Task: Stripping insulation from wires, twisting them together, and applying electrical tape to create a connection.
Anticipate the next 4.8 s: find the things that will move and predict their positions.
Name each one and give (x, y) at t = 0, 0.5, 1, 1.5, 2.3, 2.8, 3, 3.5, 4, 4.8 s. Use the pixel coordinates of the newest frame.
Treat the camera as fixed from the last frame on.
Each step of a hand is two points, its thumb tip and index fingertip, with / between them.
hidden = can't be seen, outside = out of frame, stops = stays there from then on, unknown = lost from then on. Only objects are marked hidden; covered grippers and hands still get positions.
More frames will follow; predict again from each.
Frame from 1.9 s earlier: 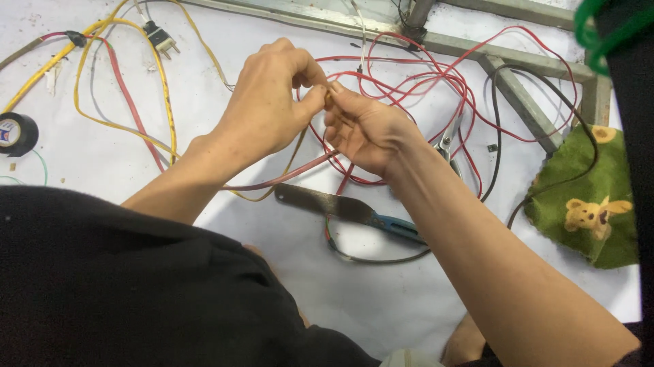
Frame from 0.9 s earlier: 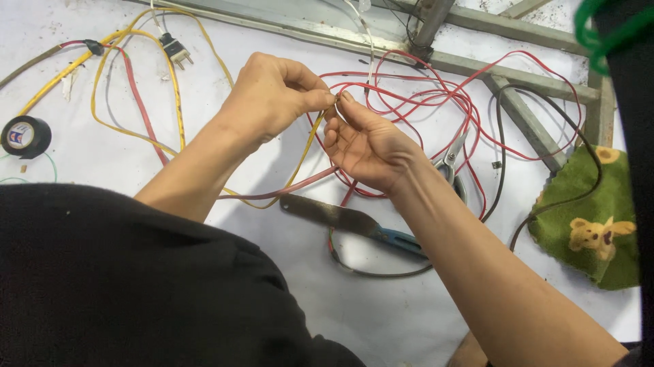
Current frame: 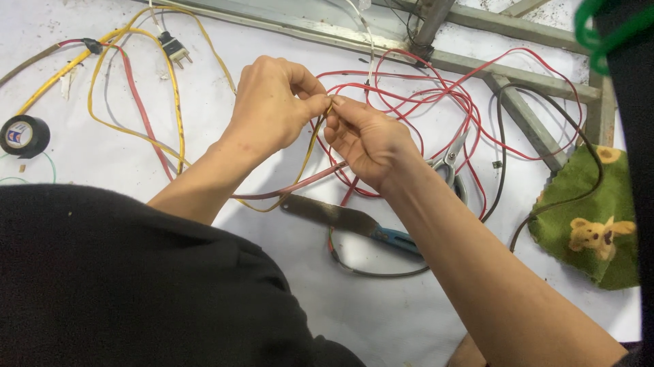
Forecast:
thin yellow wire: (299, 171) (295, 173) (301, 172) (299, 170) (296, 172) (288, 171) (284, 173) (276, 171) (270, 172) (284, 171)
left hand: (319, 101)/(320, 98) (322, 99)/(318, 104) (326, 108)/(323, 108) (322, 101)/(321, 106) (327, 115)/(345, 95) (335, 102)/(323, 105) (331, 104)/(323, 109) (317, 99)/(320, 98) (316, 99)/(320, 103) (309, 93)/(309, 99)
right hand: (340, 100)/(331, 102) (335, 105)/(321, 108) (343, 107)/(336, 107) (341, 108)/(332, 107) (350, 98)/(344, 103) (341, 99)/(336, 98) (340, 103)/(335, 102) (337, 101)/(331, 99) (333, 106)/(328, 105) (325, 106)/(323, 103)

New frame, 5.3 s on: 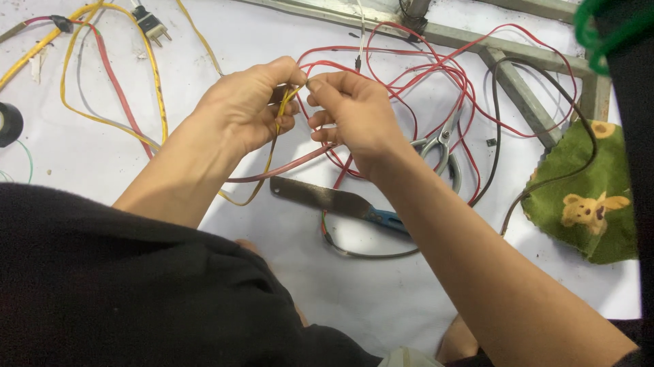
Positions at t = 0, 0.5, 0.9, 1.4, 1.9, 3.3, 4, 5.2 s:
thin yellow wire: (270, 158) (271, 156) (281, 158) (276, 160) (274, 157) (281, 161) (283, 163) (305, 152)
thin red wire: (427, 70) (429, 70) (430, 70) (430, 74) (430, 73) (434, 70) (444, 72) (430, 90)
gray metal scissors: (442, 141) (442, 141) (442, 141) (442, 141) (442, 141) (442, 141) (442, 141) (450, 163)
left hand: (296, 77)/(295, 77) (299, 77)/(308, 67) (303, 81)/(305, 72) (299, 81)/(296, 70) (294, 76)/(301, 64) (311, 77)/(317, 88) (317, 74)/(319, 89) (325, 60)/(330, 60)
right hand: (313, 90)/(307, 87) (326, 68)/(314, 80) (330, 74)/(318, 75) (324, 84)/(313, 86) (324, 82)/(318, 88) (320, 89)/(322, 92) (381, 82)/(377, 78) (431, 189)/(477, 163)

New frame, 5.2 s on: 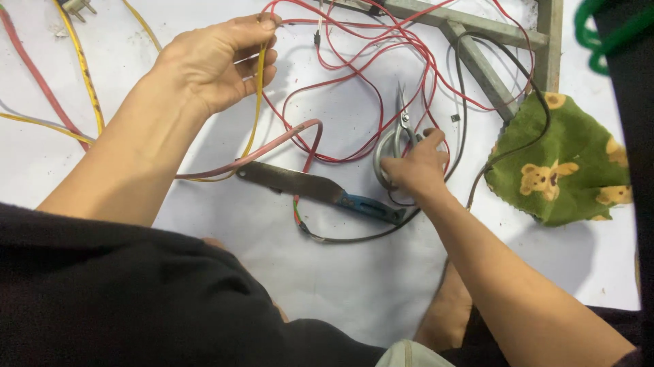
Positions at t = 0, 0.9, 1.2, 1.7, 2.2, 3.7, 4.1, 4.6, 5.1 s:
thin yellow wire: (254, 127) (266, 124) (253, 124) (273, 127) (279, 126) (269, 125) (252, 128) (252, 130) (262, 125)
thin red wire: (378, 56) (389, 56) (388, 62) (392, 63) (382, 58) stops
gray metal scissors: (403, 133) (395, 122) (524, 105) (342, 108) (319, 103) (453, 116) (465, 132) (496, 130) (492, 133)
left hand: (266, 24)/(272, 24) (281, 14)/(285, 14) (259, 8)/(261, 11) (287, 24)/(291, 23) (297, 47)/(304, 37) (280, 22)/(288, 27) (270, 23)/(279, 35) (264, 35)/(270, 41) (280, 40)/(286, 42)
right hand: (387, 160)/(429, 132) (396, 104)/(369, 125) (585, 54)/(484, 71) (329, 93)/(311, 146) (303, 81)/(293, 142) (450, 92)/(444, 123) (453, 117)/(457, 142) (478, 143)/(510, 143) (444, 32)/(443, 17)

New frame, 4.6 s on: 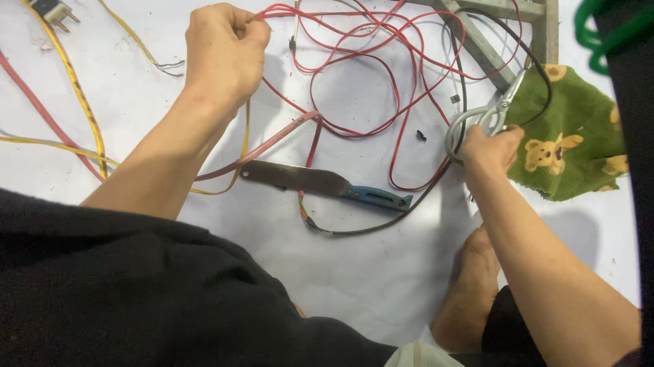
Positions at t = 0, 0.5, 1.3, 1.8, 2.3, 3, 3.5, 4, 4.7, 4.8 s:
thin yellow wire: (247, 128) (258, 123) (259, 129) (255, 129) (248, 128) (244, 126) (244, 126) (254, 133) (262, 129) (264, 128)
thin red wire: (378, 49) (375, 50) (390, 42) stops
left hand: (255, 30)/(262, 36) (272, 34)/(278, 37) (277, 57)/(283, 53) (274, 57)/(280, 59) (272, 42)/(279, 42) (270, 42)/(275, 37) (270, 40)/(273, 42) (280, 56)/(278, 51) (276, 41)/(289, 54) (278, 48)/(284, 53)
right hand: (476, 132)/(507, 130) (438, 19)/(437, 4) (297, 52)/(292, 53) (297, 57)/(286, 51) (295, 48)/(285, 48) (293, 49)/(286, 48) (296, 46)/(284, 45) (293, 40)/(281, 48) (305, 34)/(290, 40) (302, 37)/(292, 45)

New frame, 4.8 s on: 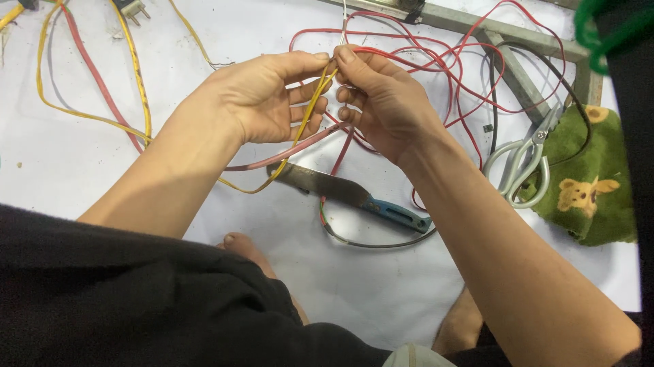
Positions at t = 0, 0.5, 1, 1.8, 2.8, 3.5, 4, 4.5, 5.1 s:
left hand: (322, 61)/(326, 66) (318, 65)/(318, 70) (327, 70)/(329, 73) (324, 74)/(336, 79) (326, 79)/(327, 81) (326, 80)/(324, 74) (326, 81)/(325, 86) (324, 81)/(328, 81) (323, 72)/(322, 81)
right hand: (346, 52)/(334, 59) (343, 58)/(333, 65) (342, 61)/(335, 72) (345, 57)/(336, 73) (345, 61)/(341, 75) (348, 63)/(341, 75) (347, 64)/(340, 80) (344, 66)/(339, 80) (345, 64)/(336, 72)

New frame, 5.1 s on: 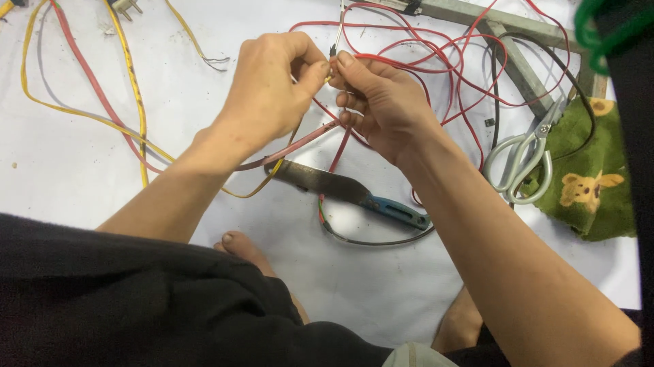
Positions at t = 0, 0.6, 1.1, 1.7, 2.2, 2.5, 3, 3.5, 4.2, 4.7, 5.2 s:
left hand: (321, 67)/(320, 77) (317, 64)/(317, 64) (325, 49)/(327, 55) (319, 56)/(324, 58) (322, 57)/(322, 59) (318, 62)/(320, 64) (319, 58)/(324, 61) (313, 65)/(315, 66) (316, 73)/(302, 61) (314, 67)/(303, 57) (318, 68)/(308, 68)
right hand: (344, 59)/(334, 67) (335, 72)/(328, 74) (344, 60)/(331, 66) (339, 63)/(330, 70) (338, 62)/(331, 72) (335, 65)/(330, 74) (336, 62)/(328, 72) (336, 63)/(321, 62) (333, 65)/(322, 64) (335, 61)/(324, 61) (335, 64)/(324, 57)

